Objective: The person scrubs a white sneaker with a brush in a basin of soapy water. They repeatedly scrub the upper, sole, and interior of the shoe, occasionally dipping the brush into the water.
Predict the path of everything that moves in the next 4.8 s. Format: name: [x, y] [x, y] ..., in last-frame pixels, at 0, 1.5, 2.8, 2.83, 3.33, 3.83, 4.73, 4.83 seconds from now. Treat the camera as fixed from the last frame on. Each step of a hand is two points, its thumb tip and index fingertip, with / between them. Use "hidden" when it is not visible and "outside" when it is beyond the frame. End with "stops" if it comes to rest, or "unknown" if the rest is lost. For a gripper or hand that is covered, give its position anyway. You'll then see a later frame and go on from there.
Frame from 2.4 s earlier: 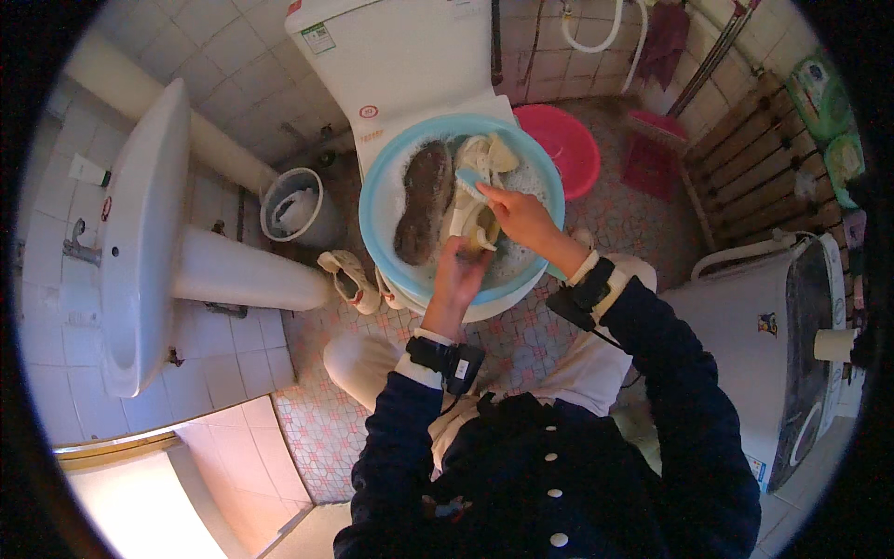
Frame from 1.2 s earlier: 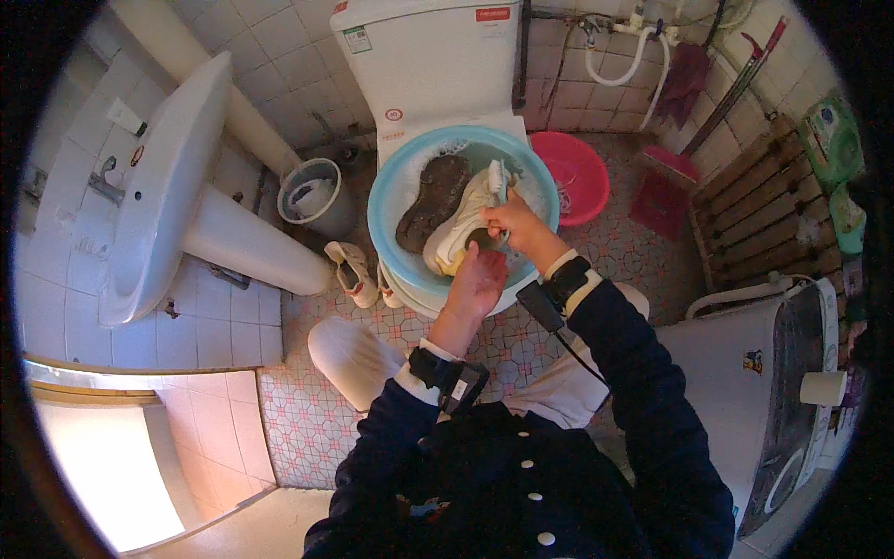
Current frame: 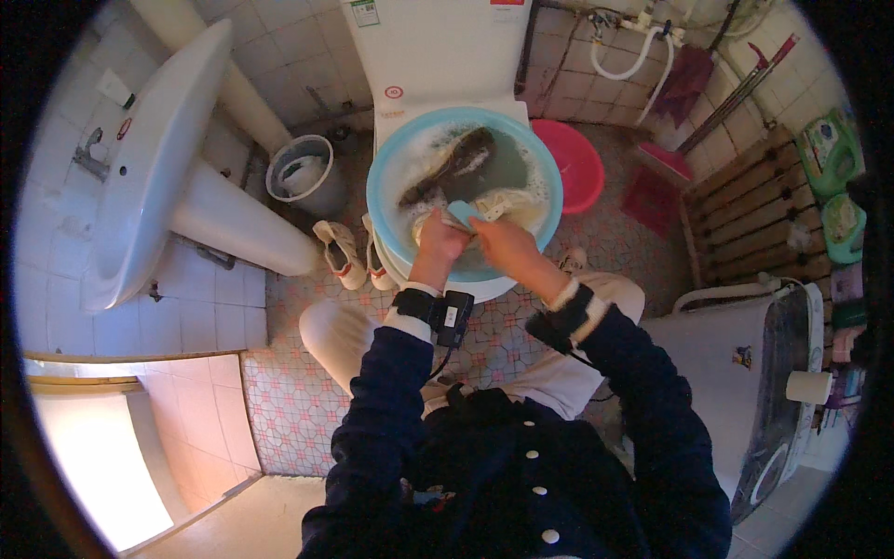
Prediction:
light blue scrub brush: [472, 221] [465, 202] [473, 215] [477, 218] [473, 218] [466, 201] [462, 199] [470, 217]
right hand: [484, 244]/[474, 223] [479, 228]/[467, 206] [492, 241]/[479, 214] [494, 246]/[482, 220] [491, 247]/[482, 224] [481, 226]/[469, 202] [480, 231]/[468, 205] [487, 250]/[475, 224]

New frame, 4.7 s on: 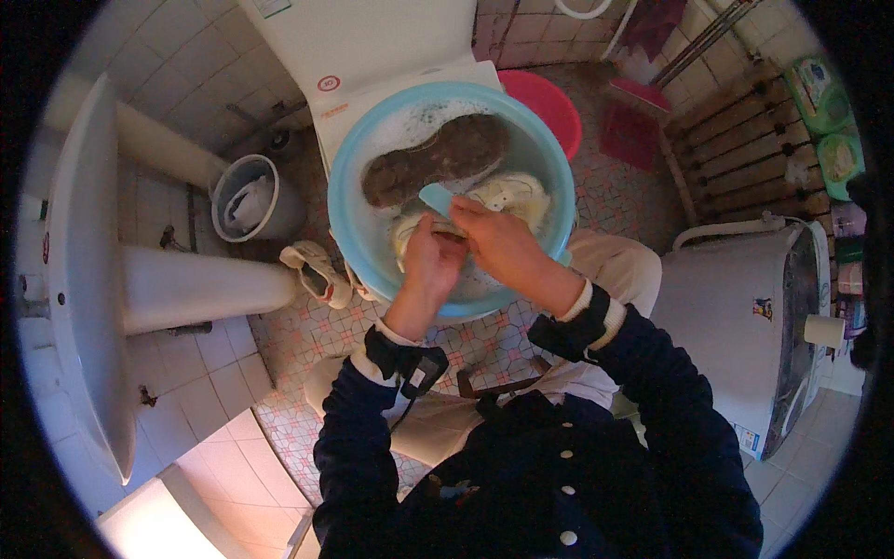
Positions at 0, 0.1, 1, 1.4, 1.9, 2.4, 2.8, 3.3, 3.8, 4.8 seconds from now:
light blue scrub brush: [451, 208] [464, 227] [480, 246] [475, 244] [468, 238] [473, 223] [467, 229] [478, 241] [469, 220] [470, 224]
left hand: [430, 213]/[450, 211] [434, 213]/[451, 212] [427, 217]/[446, 216] [423, 214]/[444, 210] [428, 218]/[449, 213] [450, 217]/[466, 213] [435, 217]/[459, 211] [437, 222]/[458, 214] [446, 228]/[463, 221] [436, 217]/[456, 212]
right hand: [482, 243]/[461, 215] [494, 262]/[473, 233] [504, 279]/[484, 250] [500, 280]/[478, 246] [505, 278]/[478, 241] [499, 269]/[481, 233] [498, 276]/[474, 241] [501, 274]/[478, 243] [498, 266]/[478, 228] [505, 270]/[479, 231]

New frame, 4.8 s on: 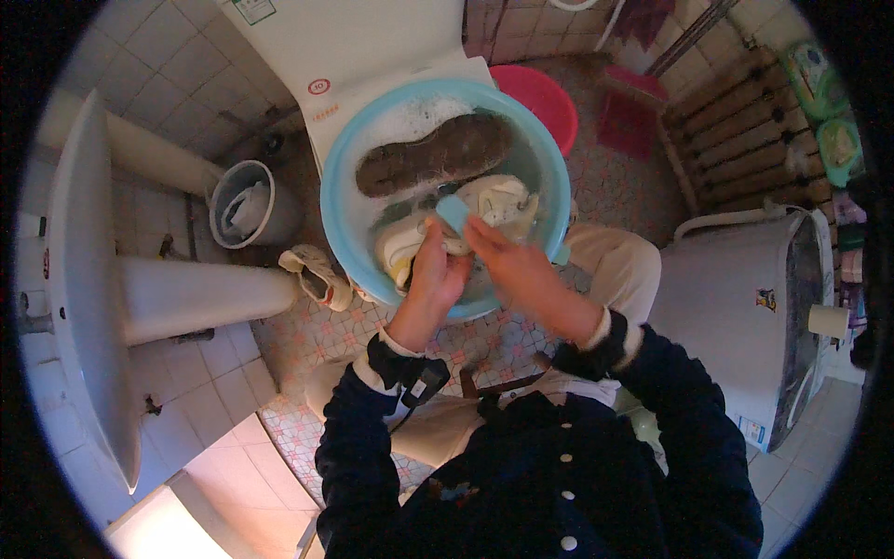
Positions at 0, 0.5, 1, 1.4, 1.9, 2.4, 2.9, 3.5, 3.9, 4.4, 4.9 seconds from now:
white sneaker: [454, 224] [455, 221] [455, 218] [453, 220] [452, 222] [454, 222] [446, 222] [446, 220] [462, 205] [444, 211] [445, 196]
light blue scrub brush: [465, 224] [471, 244] [463, 229] [462, 231] [464, 207] [474, 225] [464, 243] [483, 189] [474, 190] [480, 216] [474, 182]
left hand: [430, 218]/[451, 212] [429, 221]/[451, 215] [430, 222]/[452, 215] [427, 220]/[451, 213] [426, 222]/[453, 213] [427, 218]/[453, 210] [420, 222]/[444, 213] [413, 215]/[438, 203] [447, 189]/[462, 183] [429, 206]/[447, 193] [431, 186]/[449, 174]
right hand: [502, 269]/[474, 230] [499, 274]/[474, 246] [500, 273]/[472, 240] [498, 277]/[471, 243] [502, 257]/[477, 221] [509, 266]/[484, 232] [497, 274]/[469, 243] [505, 223]/[490, 193] [491, 229]/[480, 198] [498, 245]/[481, 213] [493, 210]/[478, 180]

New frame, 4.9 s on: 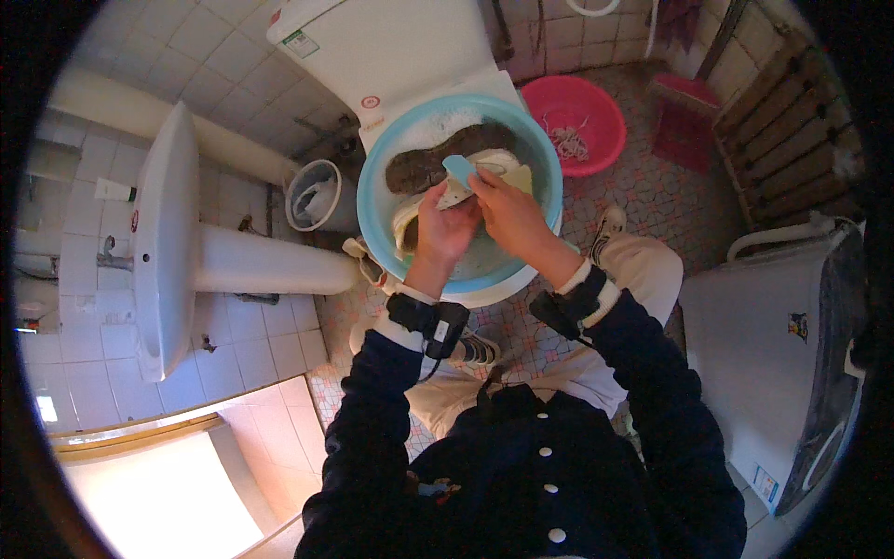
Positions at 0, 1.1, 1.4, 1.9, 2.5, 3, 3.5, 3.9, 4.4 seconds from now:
white sneaker: [457, 193] [431, 196] [433, 197] [438, 199] stops
light blue scrub brush: [471, 179] [468, 192] [475, 199] [463, 183] [468, 198] [464, 182] [468, 188] stops
right hand: [489, 204]/[474, 178] [482, 218]/[469, 189] [486, 221]/[474, 194] [481, 213]/[468, 186] [478, 226]/[467, 194] [483, 219]/[471, 184] [483, 218]/[473, 187] [492, 218]/[478, 191] [491, 219]/[474, 193]

